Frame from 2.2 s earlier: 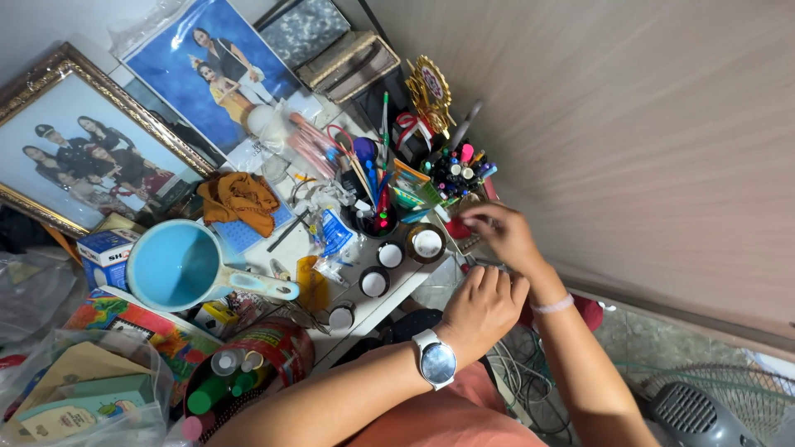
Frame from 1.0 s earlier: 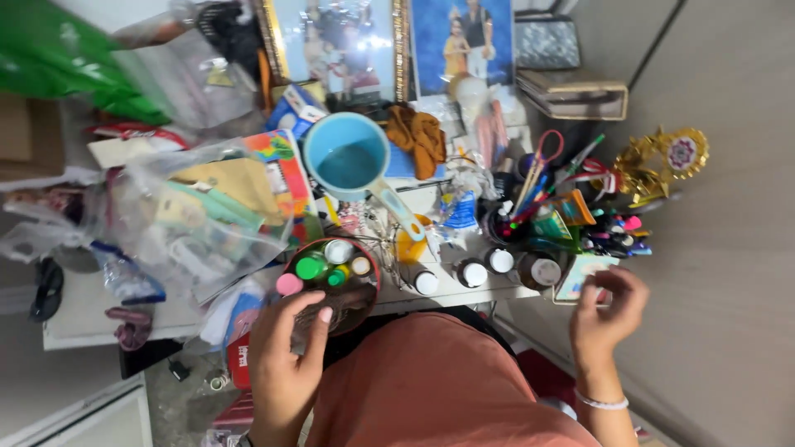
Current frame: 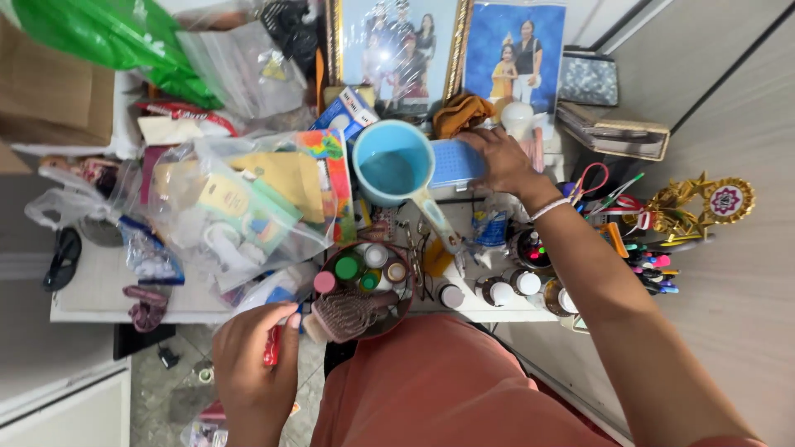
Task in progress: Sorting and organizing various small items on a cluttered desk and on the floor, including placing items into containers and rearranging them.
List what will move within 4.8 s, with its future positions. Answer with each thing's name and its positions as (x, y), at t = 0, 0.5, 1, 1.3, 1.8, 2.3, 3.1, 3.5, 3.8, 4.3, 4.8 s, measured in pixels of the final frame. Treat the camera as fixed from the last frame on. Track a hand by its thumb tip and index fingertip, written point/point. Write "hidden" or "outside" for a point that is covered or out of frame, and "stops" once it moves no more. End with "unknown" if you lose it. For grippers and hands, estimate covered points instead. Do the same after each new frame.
clear hinged box with blue perforated rack: (455, 161) (475, 159) (479, 166) (459, 155) (452, 162) (452, 163) (466, 158) (504, 125) (540, 158) (500, 180) (496, 175)
orange-brown cloth: (463, 115) (466, 111) (466, 111) (489, 93) (495, 88) stops
left hand: (294, 317)/(295, 307) (456, 175)/(472, 140) (462, 182)/(474, 144) (460, 124)/(487, 108) (440, 124)/(466, 105) (444, 130)/(462, 117) (429, 158)/(440, 133) (544, 134)/(480, 83) (547, 176)/(543, 99) (572, 141)/(505, 115) (547, 131)/(505, 120)
right hand: (471, 190)/(456, 136) (493, 147)/(481, 112) (507, 193)/(506, 180) (477, 187)/(466, 151) (461, 197)/(462, 147) (461, 196)/(459, 149) (487, 162)/(480, 154) (534, 153)/(535, 146) (593, 149)/(528, 130) (553, 157)/(490, 144) (526, 179)/(504, 152)

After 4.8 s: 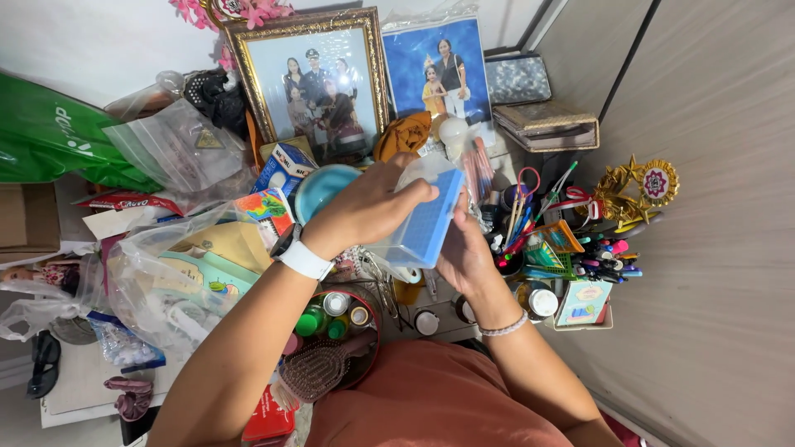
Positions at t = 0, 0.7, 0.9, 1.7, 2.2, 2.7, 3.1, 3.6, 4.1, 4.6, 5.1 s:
clear hinged box with blue perforated rack: (425, 216) (394, 211) (388, 214) (398, 231) (397, 231) (390, 248) (389, 248) (373, 269) (372, 268) (342, 265) (217, 310)
left hand: (442, 181)/(419, 164) (376, 158)/(384, 187) (377, 160)/(380, 191) (389, 183)/(409, 215) (391, 167)/(404, 205) (378, 203)/(386, 225) (373, 213)/(384, 219) (356, 235)/(369, 221) (356, 234)/(375, 220) (301, 247)/(325, 222) (212, 358)/(159, 283)
right hand: (459, 210)/(439, 183) (430, 232)/(437, 191) (417, 247)/(415, 227) (406, 270)/(401, 254) (422, 273)/(425, 217) (409, 300)/(405, 216) (413, 305)/(400, 231) (404, 319)/(388, 257) (406, 324)/(389, 260) (446, 191)/(433, 178) (408, 210)/(398, 202)

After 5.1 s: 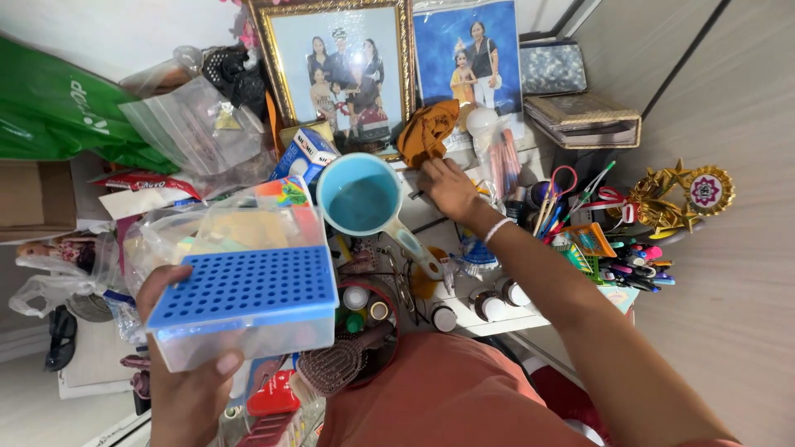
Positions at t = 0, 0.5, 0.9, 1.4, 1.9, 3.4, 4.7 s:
clear hinged box with blue perforated rack: (245, 302) (393, 182) (389, 215) (372, 232) (330, 238) hidden (333, 259)
slim black pen: (427, 226) (575, 257) (763, 297) (740, 298) (720, 294) (764, 320) (679, 265)
left hand: (240, 353)/(184, 270) (409, 239)/(359, 187) (422, 281)/(374, 222) (410, 295)/(367, 253) (365, 294)/(311, 266) unknown
right hand: (430, 198)/(420, 189) (440, 216)/(437, 203) (729, 297)/(766, 295) (712, 286)/(737, 290) (690, 282)/(704, 283) (747, 310)/(763, 319) (658, 258)/(662, 250)

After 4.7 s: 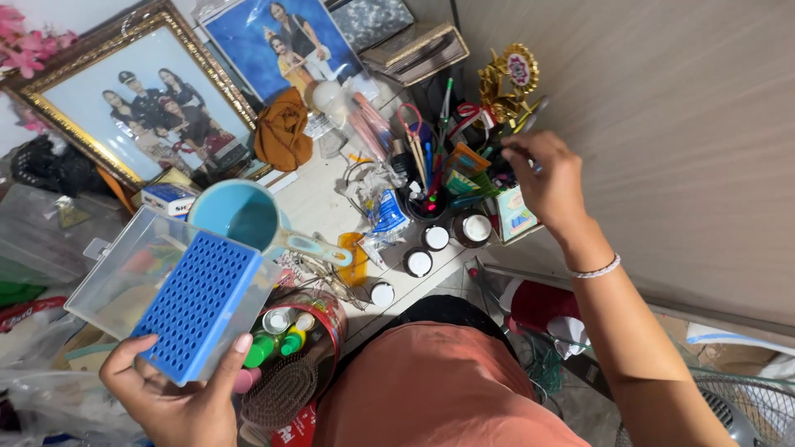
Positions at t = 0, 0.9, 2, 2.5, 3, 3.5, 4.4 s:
clear hinged box with blue perforated rack: (199, 304) (185, 344) (317, 167) (305, 198) stops
clear packet with blue label: (388, 212) (378, 208) (456, 193) (433, 287) (429, 295) (446, 291) hidden
left hand: (244, 337)/(153, 344) (194, 400)/(135, 405) (344, 181)/(311, 163) (401, 300)/(407, 288) (424, 334)/(408, 312) (433, 292)/(428, 289) (387, 257)/(377, 240)
right hand: (507, 151)/(507, 142) (394, 237)/(373, 225) (482, 190)/(471, 149) (471, 287)/(440, 246) (457, 274)/(455, 282) (457, 277)/(453, 261) (430, 209)/(425, 212)

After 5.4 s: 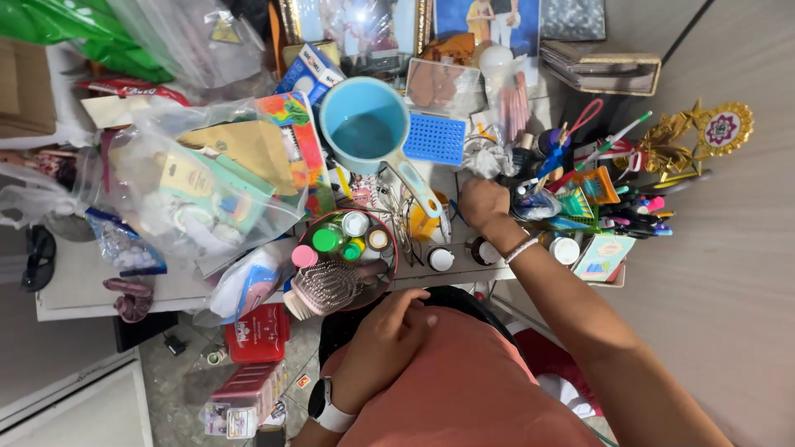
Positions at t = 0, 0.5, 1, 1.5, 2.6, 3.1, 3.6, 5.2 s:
crumpled clear plastic wrapper: (487, 156) (485, 145) (482, 132) (482, 161) (482, 161) (479, 165) (491, 169) hidden
small white tube with orange end: hidden hidden hidden hidden (432, 210) (387, 219) (420, 173) outside
left hand: (430, 322)/(430, 297) (281, 247)/(275, 251) (289, 285)/(288, 281) (320, 271)/(315, 267) (408, 232)/(407, 220) (374, 240)/(372, 229) (408, 199)/(403, 185) outside
right hand: (472, 197)/(470, 201) (423, 145)/(424, 143) (467, 163)/(466, 163) (451, 209)/(449, 211) (459, 229)/(458, 203) (493, 160)/(492, 158) (512, 173)/(502, 156) unknown

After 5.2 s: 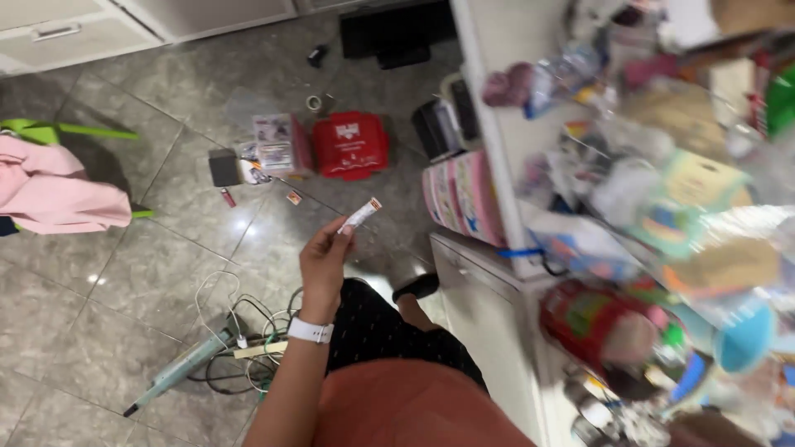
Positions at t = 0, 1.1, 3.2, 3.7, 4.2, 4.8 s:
small white tube with orange end: (360, 216) (340, 179) hidden hidden hidden hidden
red plastic container lid: (350, 145) (364, 133) (380, 152) stops
left hand: (348, 226)/(348, 220) (332, 182)/(333, 183) unknown

